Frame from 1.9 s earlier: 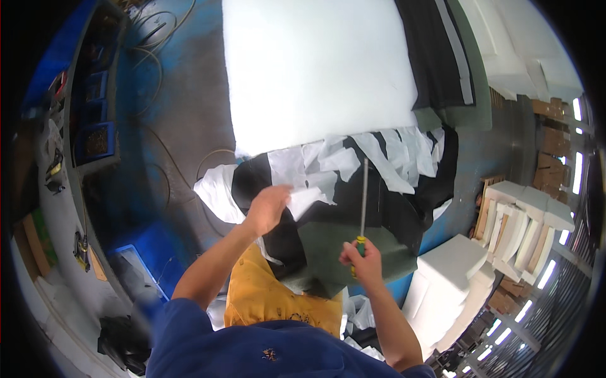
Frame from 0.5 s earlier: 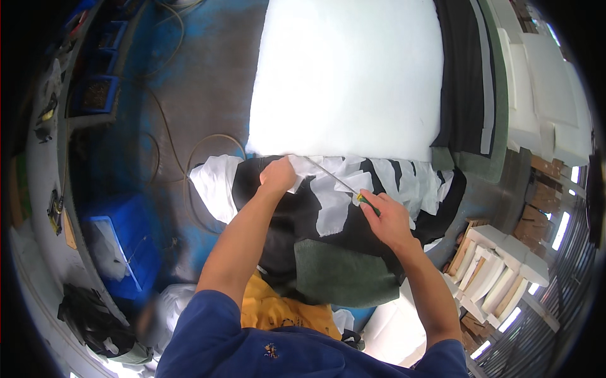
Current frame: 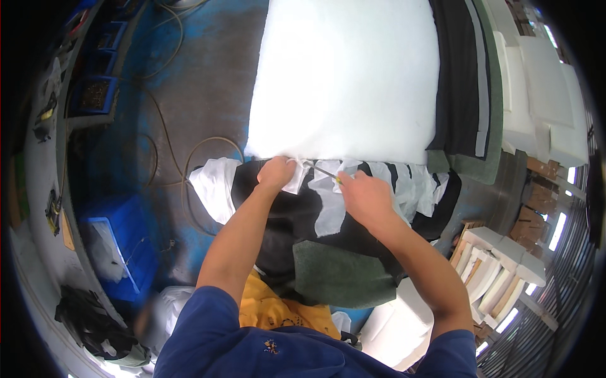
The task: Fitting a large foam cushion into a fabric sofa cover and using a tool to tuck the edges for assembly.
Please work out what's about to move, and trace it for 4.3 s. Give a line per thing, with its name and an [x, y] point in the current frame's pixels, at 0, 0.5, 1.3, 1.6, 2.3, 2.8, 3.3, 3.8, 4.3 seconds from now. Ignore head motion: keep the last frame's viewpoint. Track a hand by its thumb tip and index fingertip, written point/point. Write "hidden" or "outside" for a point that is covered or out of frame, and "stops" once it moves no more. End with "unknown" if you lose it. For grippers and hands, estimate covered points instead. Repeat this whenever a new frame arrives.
long screwdriver with green and yellow handle: [331, 176] [324, 170] [313, 161] hidden hidden hidden hidden [411, 204] [388, 175]
white fabric strip: [296, 175] [286, 161] [286, 161] hidden hidden hidden hidden hidden hidden
white fabric strip: [329, 208] [329, 208] [329, 208] [329, 208] [329, 208] [334, 199] [338, 191] [342, 184] [357, 209]
left hand: [294, 163]/[287, 164] [298, 196]/[292, 174] [292, 200]/[291, 177] [294, 201]/[292, 177] [285, 191]/[282, 165] [290, 193]/[286, 166] [277, 194]/[268, 164] [342, 209]/[347, 197] [333, 227]/[341, 213]
right hand: [345, 187]/[344, 180] [309, 169]/[311, 170] [319, 169]/[322, 169] [302, 170]/[306, 170] [308, 167]/[311, 169] [310, 163]/[314, 166] [323, 172]/[326, 174] [396, 234]/[399, 237] [359, 211]/[365, 211]

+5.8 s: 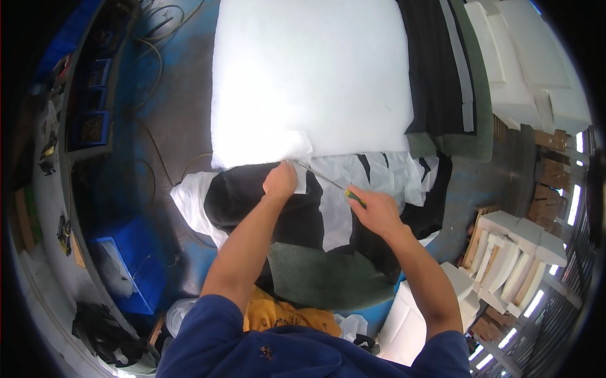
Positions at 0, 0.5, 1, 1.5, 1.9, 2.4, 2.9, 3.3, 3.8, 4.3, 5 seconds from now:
long screwdriver with green and yellow handle: [335, 185] [314, 174] [295, 163] [309, 162] [310, 163] [311, 164] [336, 177] [358, 188] [389, 204] [363, 197] [354, 185]
white fabric strip: [298, 159] [294, 166] [281, 164] hidden hidden hidden hidden hidden hidden hidden hidden
white fabric strip: [335, 215] [335, 215] [335, 215] [335, 215] [335, 215] [335, 215] [335, 215] [335, 215] [336, 200] [313, 155] [322, 168]
left hand: [290, 162]/[286, 170] [294, 180]/[286, 169] [293, 201]/[288, 180] [292, 203]/[288, 182] [293, 204]/[292, 182] [287, 204]/[284, 182] [290, 202]/[289, 180] [288, 205]/[287, 184] [331, 215]/[335, 211] [307, 155]/[303, 159] [314, 162]/[307, 167]
right hand: [352, 202]/[351, 188] [315, 174]/[318, 173] [309, 167]/[311, 167] [314, 169]/[320, 169] [316, 170]/[320, 172] [313, 166]/[318, 166] [311, 163]/[313, 164] [310, 163]/[320, 161] [399, 232]/[394, 240] [380, 223]/[382, 209] [371, 204]/[372, 191]

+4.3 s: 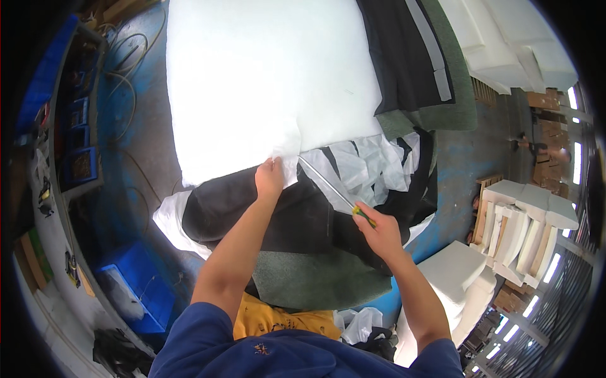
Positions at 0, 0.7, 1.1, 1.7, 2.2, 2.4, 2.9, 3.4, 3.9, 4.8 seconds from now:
long screwdriver with green and yellow handle: [338, 193] [326, 181] [298, 158] [303, 159] [306, 160] hidden hidden hidden [393, 169] [350, 172]
white fabric strip: [287, 156] [295, 168] [286, 168] hidden hidden hidden hidden hidden hidden hidden
white fabric strip: [329, 184] [329, 184] [329, 184] [329, 184] [329, 184] [329, 184] [329, 184] [329, 184] [321, 170] [319, 153]
left hand: [280, 157]/[278, 162] [289, 163]/[286, 169] [294, 186]/[282, 169] [295, 207]/[290, 184] [291, 208]/[286, 184] [296, 208]/[292, 183] [289, 209]/[286, 185] [294, 205]/[290, 180] [326, 207]/[338, 193] [309, 159]/[301, 167]
right hand: [359, 218]/[361, 203] [346, 199]/[347, 185] [314, 173]/[317, 171] [304, 164]/[308, 162] [306, 167]/[315, 166] [309, 163]/[315, 164] [310, 161]/[313, 162] [309, 157]/[315, 156] [406, 199]/[400, 205] [369, 189]/[370, 178]

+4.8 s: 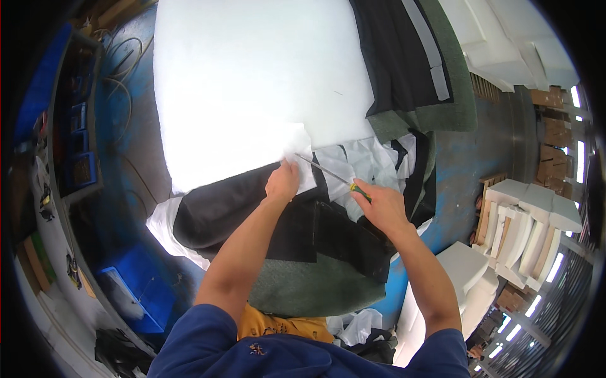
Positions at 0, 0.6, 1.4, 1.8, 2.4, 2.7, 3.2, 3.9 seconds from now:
long screwdriver with green and yellow handle: [335, 177] [301, 157] hidden hidden hidden [416, 176] [416, 231] [408, 229]
white fabric strip: [299, 159] [285, 164] hidden hidden hidden hidden hidden hidden
left hand: [295, 163]/[288, 171] [301, 174]/[289, 168] [303, 205]/[297, 180] [301, 213]/[293, 186] [299, 213]/[292, 183] [294, 210]/[288, 179] [278, 198]/[268, 169] [327, 205]/[324, 194]
right hand: [356, 195]/[357, 182] [313, 168]/[319, 168] [311, 156]/[314, 156] [307, 164]/[313, 163] [321, 158]/[333, 155] [420, 206]/[423, 213] [407, 258]/[407, 261] [402, 261]/[403, 264]

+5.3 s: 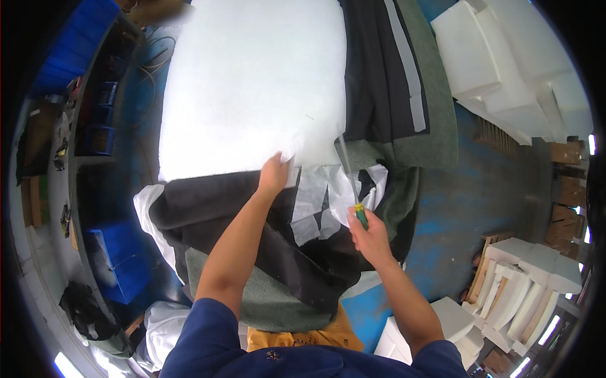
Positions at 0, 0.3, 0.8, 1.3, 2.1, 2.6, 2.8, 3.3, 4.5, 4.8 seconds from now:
long screwdriver with green and yellow handle: [353, 187] [337, 193] [328, 184] hidden hidden hidden hidden hidden [370, 184] [362, 186]
white fabric strip: [292, 159] [289, 162] [293, 176] [275, 165] [281, 166] hidden hidden hidden hidden hidden
white fabric strip: [309, 198] [309, 198] [309, 198] [309, 198] [309, 198] [309, 198] [309, 198] [309, 198] [319, 168] [323, 179]
left hand: [287, 167]/[286, 165] [290, 170]/[286, 177] [297, 174]/[295, 178] [284, 203]/[276, 182] [288, 203]/[280, 182] [292, 203]/[284, 181] [285, 206]/[277, 185] [290, 205]/[282, 182] [309, 165]/[305, 163] [317, 170]/[310, 177]
right hand: [349, 219]/[349, 214] [357, 216]/[358, 199] [344, 193]/[344, 188] [299, 173]/[302, 175] [303, 170]/[307, 171] [309, 170]/[314, 172] [305, 173]/[311, 174] [305, 167]/[309, 167] [381, 214]/[382, 203] [381, 203]/[380, 191]

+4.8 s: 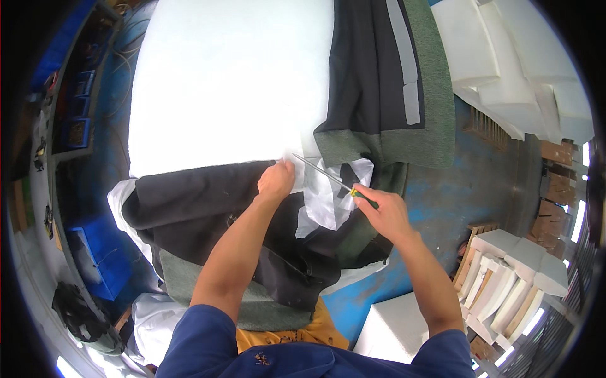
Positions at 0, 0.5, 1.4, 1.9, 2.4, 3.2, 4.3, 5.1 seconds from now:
long screwdriver with green and yellow handle: [337, 181] [323, 171] hidden hidden [339, 155] [380, 166] hidden hidden
white fabric strip: [323, 200] [323, 200] [323, 200] [323, 200] [311, 190] [336, 173] [307, 162] hidden
left hand: [287, 160]/[281, 167] [289, 165]/[284, 171] [293, 207]/[292, 183] [288, 207]/[285, 181] [307, 185]/[299, 177] [303, 154]/[305, 152] [321, 190]/[312, 173] [302, 210]/[300, 184]
right hand: [359, 201]/[357, 187] [336, 181]/[334, 174] [303, 161]/[306, 160] [303, 164]/[308, 161] [338, 196]/[347, 195] [385, 209]/[390, 206] [333, 168]/[334, 166] [324, 162]/[326, 160]

